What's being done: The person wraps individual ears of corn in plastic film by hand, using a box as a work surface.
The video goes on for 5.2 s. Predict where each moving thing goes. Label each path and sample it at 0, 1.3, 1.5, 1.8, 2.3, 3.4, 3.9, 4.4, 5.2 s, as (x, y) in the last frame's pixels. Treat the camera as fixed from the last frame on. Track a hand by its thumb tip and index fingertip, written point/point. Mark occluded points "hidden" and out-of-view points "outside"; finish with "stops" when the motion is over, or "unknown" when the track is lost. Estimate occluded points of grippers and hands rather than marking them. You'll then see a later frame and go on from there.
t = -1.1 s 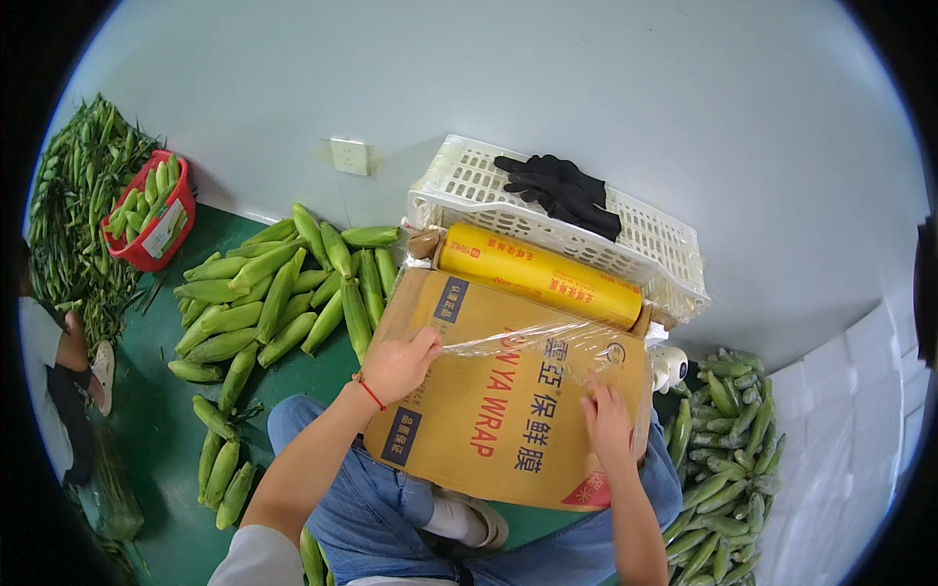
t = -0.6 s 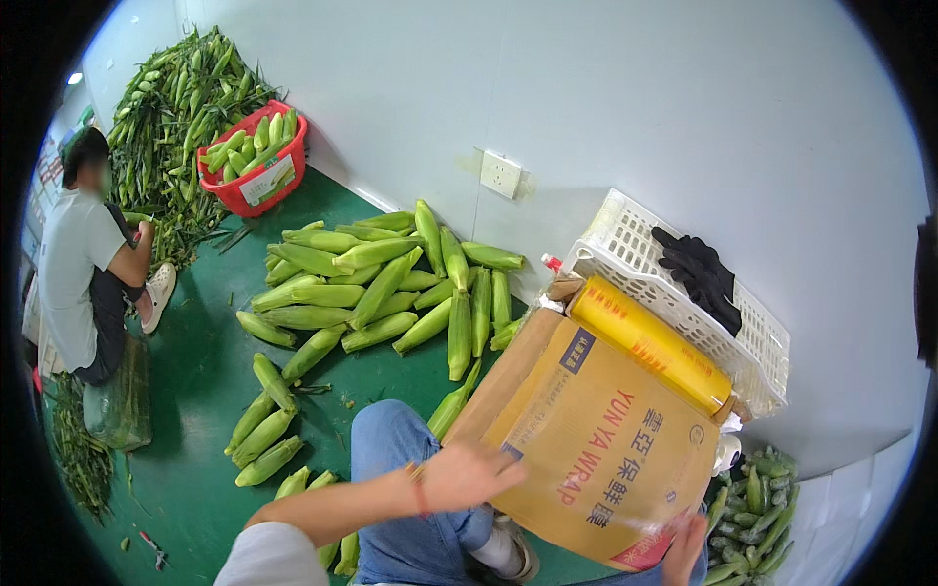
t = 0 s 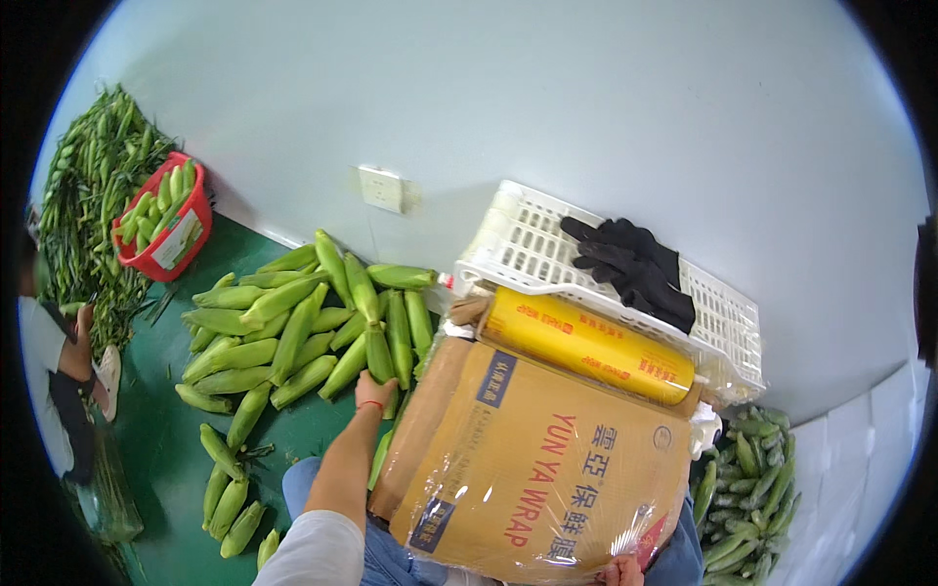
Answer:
green ear of corn: (380, 356) (545, 514) (541, 502) (522, 573) (543, 468) outside (656, 562) hidden hidden
clear plastic film sheet: (550, 476) (572, 469) (564, 453) (552, 495) (564, 449) outside (653, 561) hidden hidden
clear plastic film sheet: hidden hidden hidden hidden hidden (576, 424) (576, 424) (576, 424) (538, 489)
left hand: (397, 381)/(373, 373) (482, 476)/(481, 470) (545, 466)/(539, 460) (519, 583)/(515, 538) (541, 428)/(550, 386) (459, 555)/(474, 551) outside/(618, 575) (486, 530)/(502, 499) (393, 565)/(396, 562)
right hand: (611, 566)/(613, 563) (548, 532)/(582, 504) (547, 522)/(579, 490) (522, 585)/(547, 555) (538, 495)/(563, 454) (610, 578)/(604, 572) outside/(618, 567) (723, 479)/(731, 467) (623, 573)/(627, 567)

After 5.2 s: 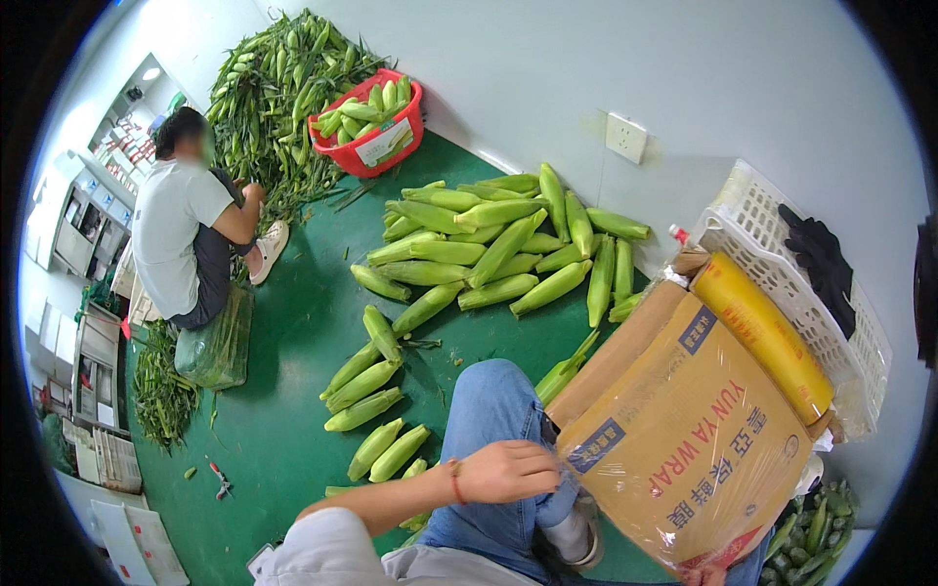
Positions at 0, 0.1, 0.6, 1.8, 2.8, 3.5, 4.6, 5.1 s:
green ear of corn: (399, 453) (399, 453) (409, 453) (511, 488) (708, 555) (729, 537) (705, 490) (697, 456)
clear plastic film sheet: (689, 447) (698, 443) (701, 445) (695, 447) (747, 467) (747, 467) (717, 440) (728, 418)
left hand: (537, 476)/(545, 472) (476, 439)/(480, 432) (408, 474)/(393, 453) (481, 507)/(529, 464) (709, 562)/(696, 550) (712, 515)/(705, 528) (685, 503)/(720, 480) (689, 387)/(689, 385)
right hand: (702, 569)/(706, 566) (695, 571)/(697, 569) (699, 566)/(699, 564) (685, 566)/(685, 567) (667, 559)/(718, 530) (742, 557)/(752, 534) (717, 510)/(724, 504) (724, 463)/(731, 457)

